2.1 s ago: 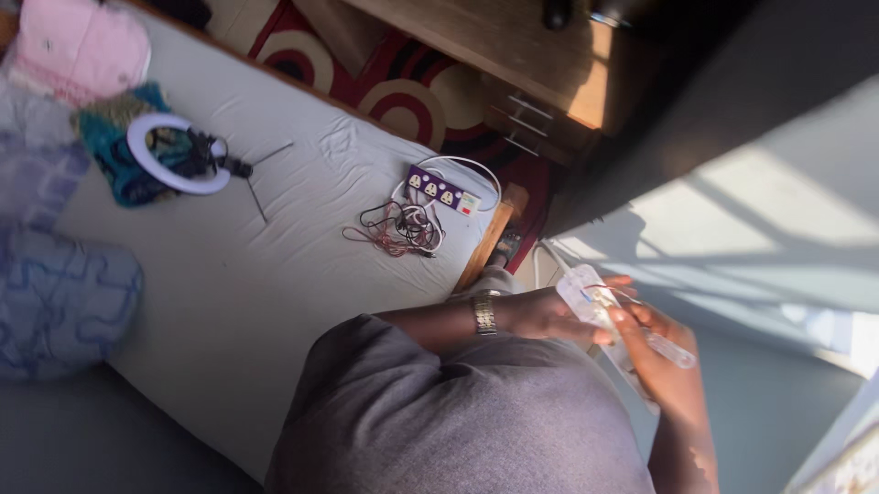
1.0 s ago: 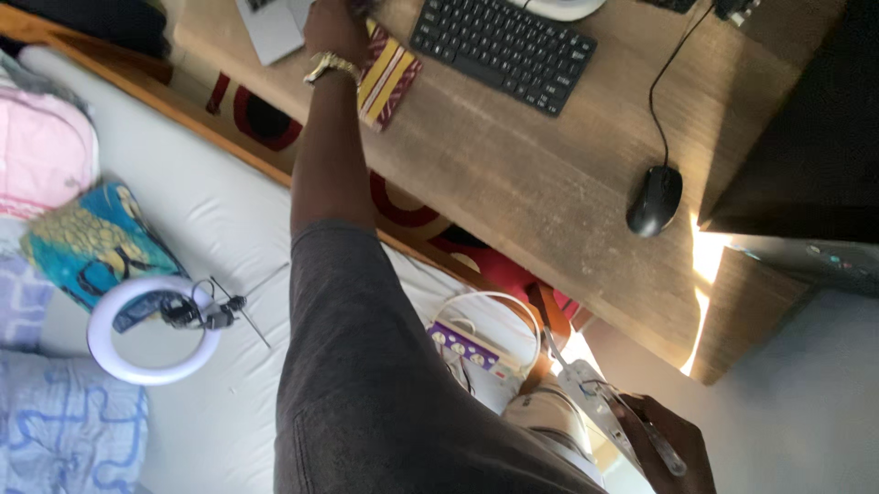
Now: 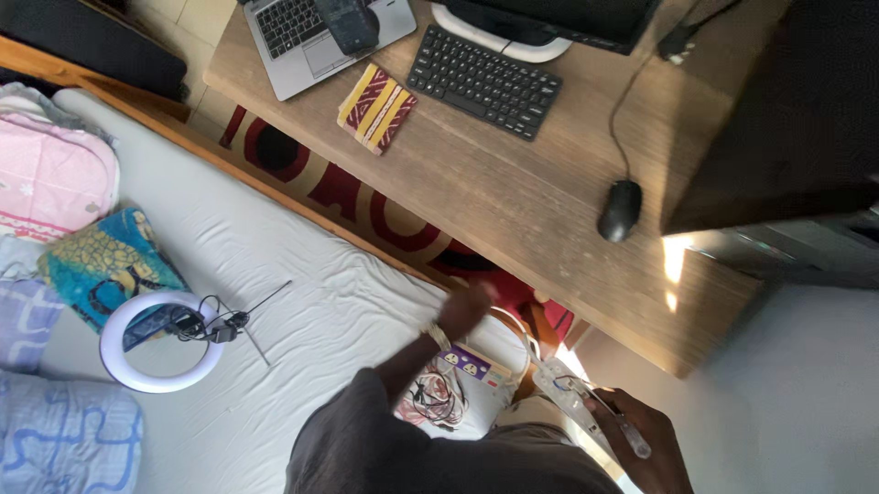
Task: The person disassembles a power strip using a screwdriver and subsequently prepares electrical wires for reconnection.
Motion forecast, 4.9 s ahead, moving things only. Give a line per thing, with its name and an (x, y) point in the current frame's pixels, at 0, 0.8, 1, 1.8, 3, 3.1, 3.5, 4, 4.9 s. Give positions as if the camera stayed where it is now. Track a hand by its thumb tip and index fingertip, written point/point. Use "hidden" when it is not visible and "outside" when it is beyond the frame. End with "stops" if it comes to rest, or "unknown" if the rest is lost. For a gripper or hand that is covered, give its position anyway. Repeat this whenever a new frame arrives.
opened white power strip base: (578, 412) outside outside outside outside outside outside outside outside
clear-handled tester screwdriver: (624, 425) outside outside outside outside outside outside outside outside
left hand: (490, 303)/(493, 298) outside outside outside outside outside outside outside outside
right hand: (589, 403)/(592, 399) outside outside outside outside outside outside outside outside

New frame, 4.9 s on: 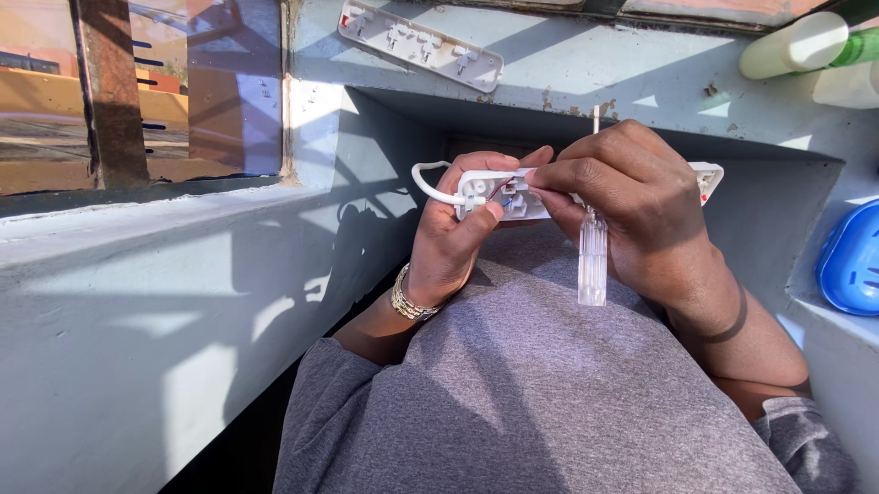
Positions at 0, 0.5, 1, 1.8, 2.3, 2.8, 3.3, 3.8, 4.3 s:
opened white power strip base: (570, 195) (557, 192) (567, 191) (571, 191) (575, 204) (568, 217) (564, 215) (568, 214) (591, 195)
clear-handled tester screwdriver: (593, 226) (603, 211) (625, 196) (645, 212) (614, 216) (590, 244) (598, 231) (606, 235) (593, 214)
left hand: (497, 208)/(510, 165) (506, 200)/(513, 160) (502, 181)/(517, 153) (521, 203)/(531, 160) (533, 219)/(538, 170) (509, 194)/(529, 176) (502, 191)/(520, 177) (502, 181)/(521, 171) (505, 177)/(527, 161)
right hand: (533, 198)/(537, 177) (537, 178)/(544, 158) (555, 177)/(556, 151) (571, 210)/(567, 183) (554, 211)/(547, 181) (563, 222)/(526, 190) (550, 206)/(555, 179) (562, 219)/(550, 188) (547, 187)/(565, 173)

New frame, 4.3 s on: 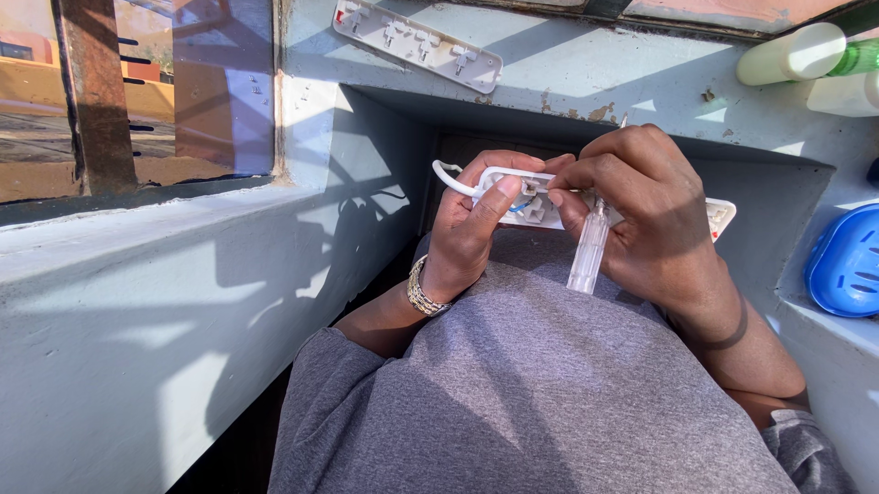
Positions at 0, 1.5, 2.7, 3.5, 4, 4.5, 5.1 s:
opened white power strip base: (593, 206) (600, 218) (605, 195) (600, 179) (593, 159) (587, 147) (549, 162)
clear-handled tester screwdriver: (596, 226) (723, 210) (649, 198) (706, 211) (571, 129) (554, 125) (578, 122)
left hand: (507, 186)/(529, 170) (519, 197)/(529, 172) (530, 201)/(538, 167) (523, 175)/(532, 149) (517, 160)/(524, 136) (515, 149)/(532, 127) (490, 135)/(509, 130)
right hand: (550, 198)/(568, 185) (734, 225)/(754, 203) (658, 206)/(644, 185) (698, 236)/(717, 213) (543, 178)/(546, 152) (539, 158)/(543, 145) (548, 156)/(559, 151)

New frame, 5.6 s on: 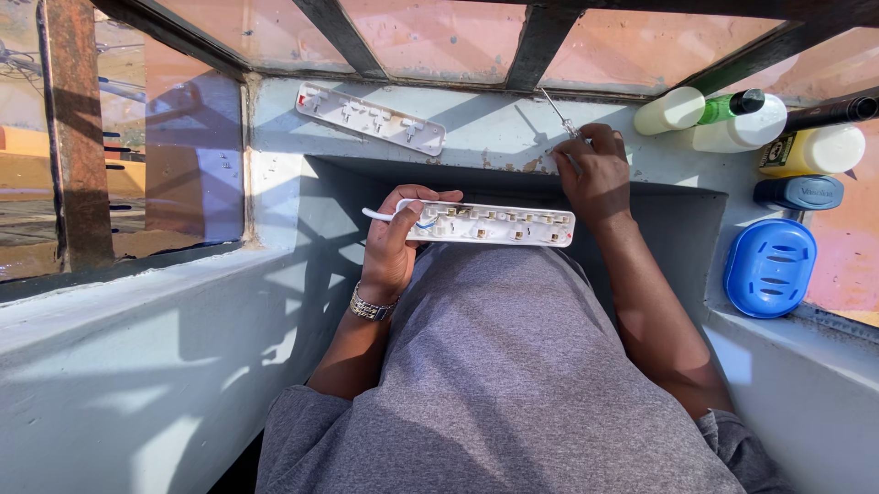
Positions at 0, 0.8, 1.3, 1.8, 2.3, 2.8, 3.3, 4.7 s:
opened white power strip base: (486, 224) (494, 228) (529, 197) (544, 217) (546, 219) (537, 211) (540, 213) (525, 220)
clear-handled tester screwdriver: (569, 126) (553, 107) stops
left hand: (416, 202)/(432, 193) (425, 206)/(441, 199) (433, 179)/(462, 172) (452, 220)/(482, 186) (454, 225)/(487, 194) (453, 222)/(486, 192) (473, 239)/(485, 199) (464, 218)/(474, 202)
right hand: (557, 156)/(559, 150) (618, 131)/(631, 126) (622, 469)/(629, 465) (477, 200)/(487, 189) (495, 210)/(484, 203) (487, 214)/(489, 200) (494, 212)/(488, 204) (479, 223)/(467, 208)

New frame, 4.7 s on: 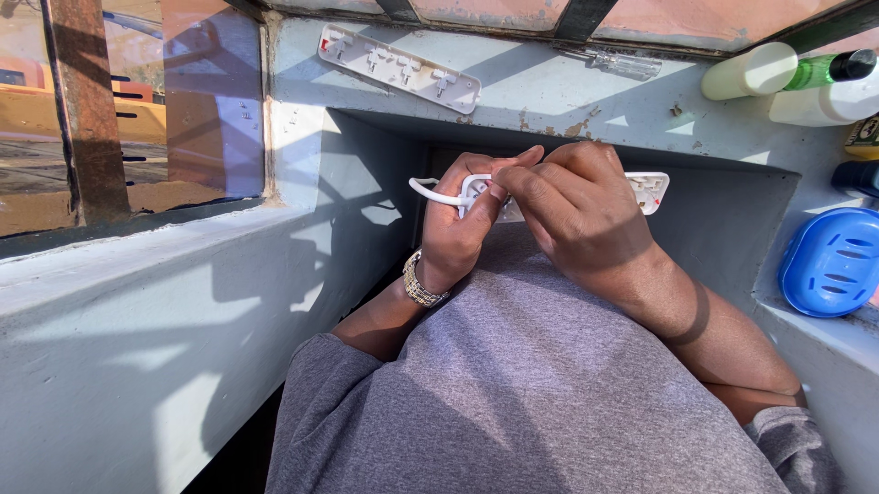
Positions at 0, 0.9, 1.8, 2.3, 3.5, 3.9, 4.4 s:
left hand: (497, 188)/(510, 171) (470, 179)/(519, 161) (497, 195)/(525, 177) (498, 187)/(519, 172) (490, 169)/(518, 163) (495, 178)/(516, 168) (502, 193)/(514, 173)
right hand: (514, 195)/(503, 178) (519, 207)/(527, 196) (534, 213)/(517, 195) (528, 204)/(526, 190) (530, 179)/(525, 170) (534, 202)/(520, 183) (541, 205)/(547, 192)

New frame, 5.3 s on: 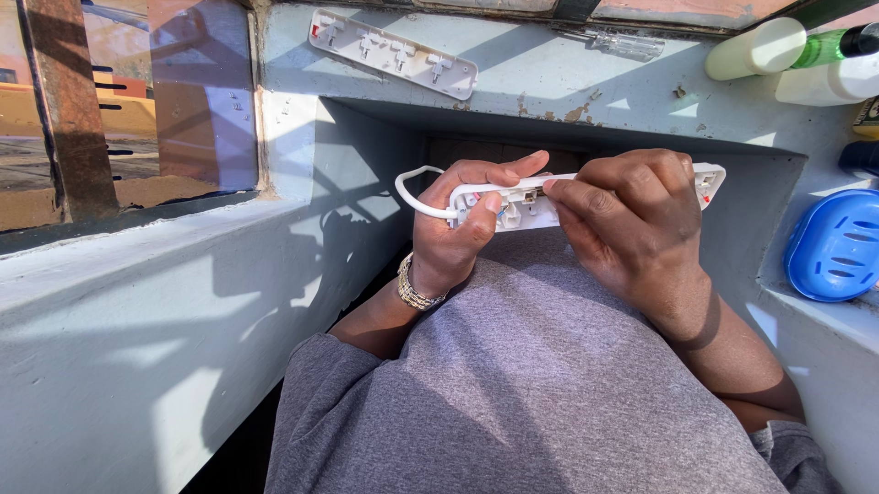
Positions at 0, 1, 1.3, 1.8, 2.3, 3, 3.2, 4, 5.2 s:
opened white power strip base: (577, 198) (588, 211) (591, 214) (583, 211) (586, 207) (580, 176) (573, 167) (563, 156) (551, 160)
left hand: (494, 202)/(510, 179) (491, 184)/(517, 175) (493, 185)/(518, 174) (502, 195)/(522, 176) (501, 196)/(516, 167) (483, 209)/(530, 170) (493, 219)/(532, 175) (497, 227)/(524, 166) (503, 221)/(518, 156)
right hand: (547, 203)/(551, 192) (529, 217)/(532, 195) (529, 217)/(538, 199) (531, 217)/(526, 192) (532, 208)/(535, 188) (535, 196)/(545, 184) (530, 194)/(544, 183) (512, 205)/(528, 198) (508, 196)/(526, 185)

